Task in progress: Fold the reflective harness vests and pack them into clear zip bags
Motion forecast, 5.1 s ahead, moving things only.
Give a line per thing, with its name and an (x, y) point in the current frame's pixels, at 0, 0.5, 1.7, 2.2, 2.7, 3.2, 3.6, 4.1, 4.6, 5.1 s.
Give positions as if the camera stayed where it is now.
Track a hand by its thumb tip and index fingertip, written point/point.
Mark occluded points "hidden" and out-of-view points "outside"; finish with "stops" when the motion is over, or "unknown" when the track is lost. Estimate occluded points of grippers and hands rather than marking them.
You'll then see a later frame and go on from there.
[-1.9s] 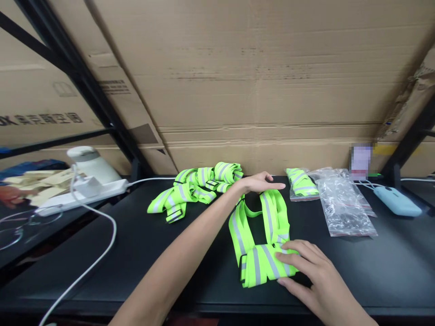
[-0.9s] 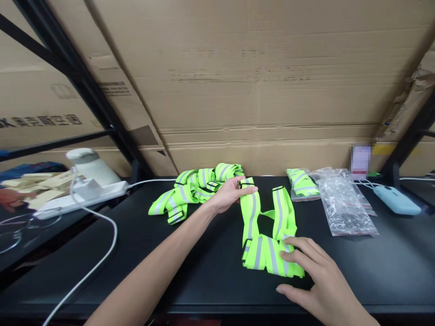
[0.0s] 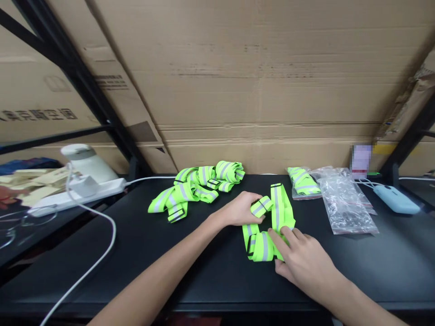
neon green reflective harness vest: (270, 228) (267, 233) (269, 235) (271, 234) (270, 230) (267, 229) (266, 239) (269, 250) (270, 251) (279, 252)
left hand: (262, 220)/(260, 215) (262, 206)/(253, 208) (269, 204)/(255, 205) (271, 201)/(262, 204) (266, 189)/(260, 187) (256, 203)/(250, 194) (262, 274)/(265, 246) (258, 247)/(246, 266) (262, 284)/(266, 254) (266, 241)/(260, 244)
right hand: (282, 255)/(269, 232) (282, 253)/(272, 236) (282, 270)/(271, 245) (285, 268)/(273, 247) (284, 267)/(273, 250) (287, 262)/(274, 244) (297, 271)/(276, 250) (287, 255)/(283, 240) (288, 265)/(278, 257) (291, 249)/(300, 267)

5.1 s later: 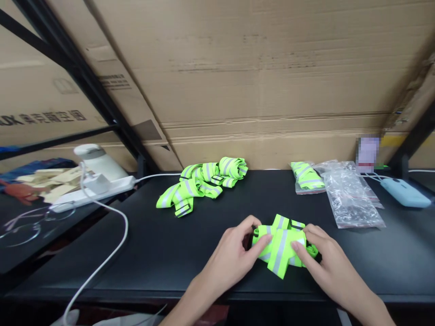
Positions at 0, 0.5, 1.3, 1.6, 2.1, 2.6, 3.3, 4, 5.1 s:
neon green reflective harness vest: (282, 244) (286, 246) (287, 236) (289, 222) (289, 200) (289, 204) (289, 210) (301, 195) (294, 198)
clear zip bag: (352, 200) (352, 200) (352, 200) (352, 200) (352, 200) (353, 194) (271, 151) (266, 180) (267, 182)
left hand: (269, 234)/(263, 237) (283, 257)/(283, 237) (292, 258)/(284, 223) (296, 224)/(284, 200) (297, 188)/(287, 180) (366, 225)/(353, 210) (263, 157)/(268, 155) (272, 196)/(277, 192) (273, 202)/(289, 187)
right hand: (294, 242)/(303, 259) (301, 236)/(294, 235) (295, 239)/(288, 212) (289, 222)/(283, 201) (283, 200)/(280, 199) unknown

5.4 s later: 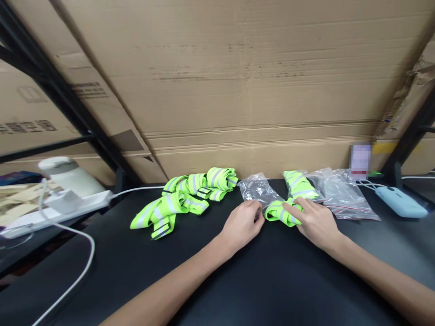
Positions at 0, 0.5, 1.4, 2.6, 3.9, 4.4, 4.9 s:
neon green reflective harness vest: (283, 213) (284, 213) (282, 217) (281, 212) (279, 230) (277, 215) (274, 221)
clear zip bag: (260, 193) (251, 194) (246, 198) (242, 211) (247, 213) (248, 218) (270, 235)
left hand: (259, 215)/(262, 215) (269, 212)/(273, 217) (278, 218)/(279, 202) (284, 234)/(281, 203) (281, 240)/(285, 217) (283, 227)/(280, 207) (284, 211)/(281, 201)
right hand: (305, 213)/(285, 206) (300, 214)/(283, 205) (296, 214)/(284, 208) (290, 215)/(288, 204) (291, 226)/(281, 227) (288, 228)/(288, 206) (289, 229)/(294, 190)

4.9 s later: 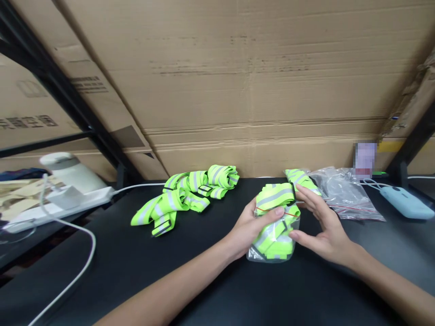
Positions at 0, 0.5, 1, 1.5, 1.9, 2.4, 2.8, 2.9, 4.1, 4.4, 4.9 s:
neon green reflective harness vest: (276, 220) (276, 220) (275, 220) (273, 211) (280, 219) (276, 208) (278, 201) (278, 200) (276, 190) (276, 191) (269, 191)
clear zip bag: (272, 235) (270, 236) (272, 237) (263, 195) (273, 194) (272, 196) (276, 198) (276, 196) (276, 197) (276, 198) (270, 197)
left hand: (287, 210)/(284, 200) (288, 218)/(282, 201) (286, 211)/(285, 202) (280, 219)/(282, 199) (280, 229)/(290, 218) (277, 215)/(285, 212) (281, 218)/(286, 213) (282, 224)/(290, 215) (264, 210)/(261, 213) (262, 211)/(257, 215) (260, 214)/(260, 217)
right hand: (291, 229)/(297, 189) (296, 222)/(291, 208) (292, 227)/(292, 212) (294, 214)/(283, 211) (291, 210)/(292, 216) (288, 214)/(289, 220) (287, 214)/(294, 222) (288, 213)/(296, 220) (282, 208)/(285, 213) (281, 207)/(287, 215) (287, 209)/(283, 208)

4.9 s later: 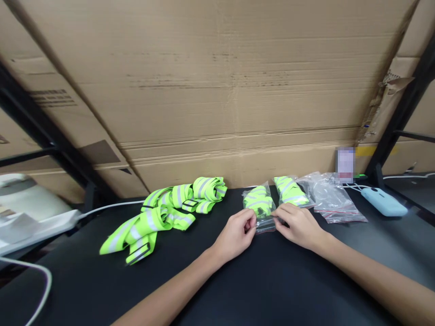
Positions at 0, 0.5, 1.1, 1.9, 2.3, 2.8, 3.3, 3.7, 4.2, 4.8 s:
left hand: (250, 227)/(250, 230) (250, 220)/(251, 218) (250, 224)/(257, 215) (247, 220)/(249, 223) (245, 216)/(248, 219) (254, 223)/(255, 223) (253, 222)/(251, 226) (253, 222)/(254, 224) (253, 222)/(252, 227) (257, 222)/(259, 226)
right hand: (277, 218)/(274, 218) (277, 217)/(276, 218) (282, 225)/(275, 211) (288, 216)/(283, 219) (288, 213)/(283, 217) (283, 219)/(281, 221) (283, 217)/(284, 222) (282, 218)/(282, 223) (281, 218)/(280, 223) (278, 219)/(277, 224)

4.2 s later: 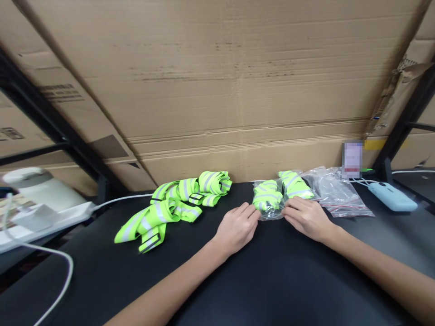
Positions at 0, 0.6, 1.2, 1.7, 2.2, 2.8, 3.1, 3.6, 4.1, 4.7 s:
neon green reflective harness vest: (267, 196) (268, 195) (268, 195) (268, 195) (267, 195) (267, 196) (266, 195) (267, 196) (267, 187) (266, 188)
clear zip bag: (268, 199) (268, 198) (268, 197) (268, 197) (267, 197) (267, 197) (266, 197) (267, 199) (267, 189) (266, 191)
left hand: (258, 215)/(257, 220) (261, 215)/(263, 219) (268, 214)/(267, 218) (268, 214)/(268, 218) (268, 215)/(268, 220) (270, 216)/(269, 219) (269, 216)/(267, 219) (268, 219)/(267, 218) (266, 218)/(272, 201) (223, 195)/(207, 191)
right hand: (285, 211)/(284, 216) (282, 212)/(281, 216) (277, 211)/(276, 214) (276, 213)/(276, 216) (276, 214)/(276, 218) (277, 215)/(276, 219) (279, 213)/(277, 217) (282, 211)/(281, 216) (278, 213)/(277, 200) (273, 230)/(266, 221)

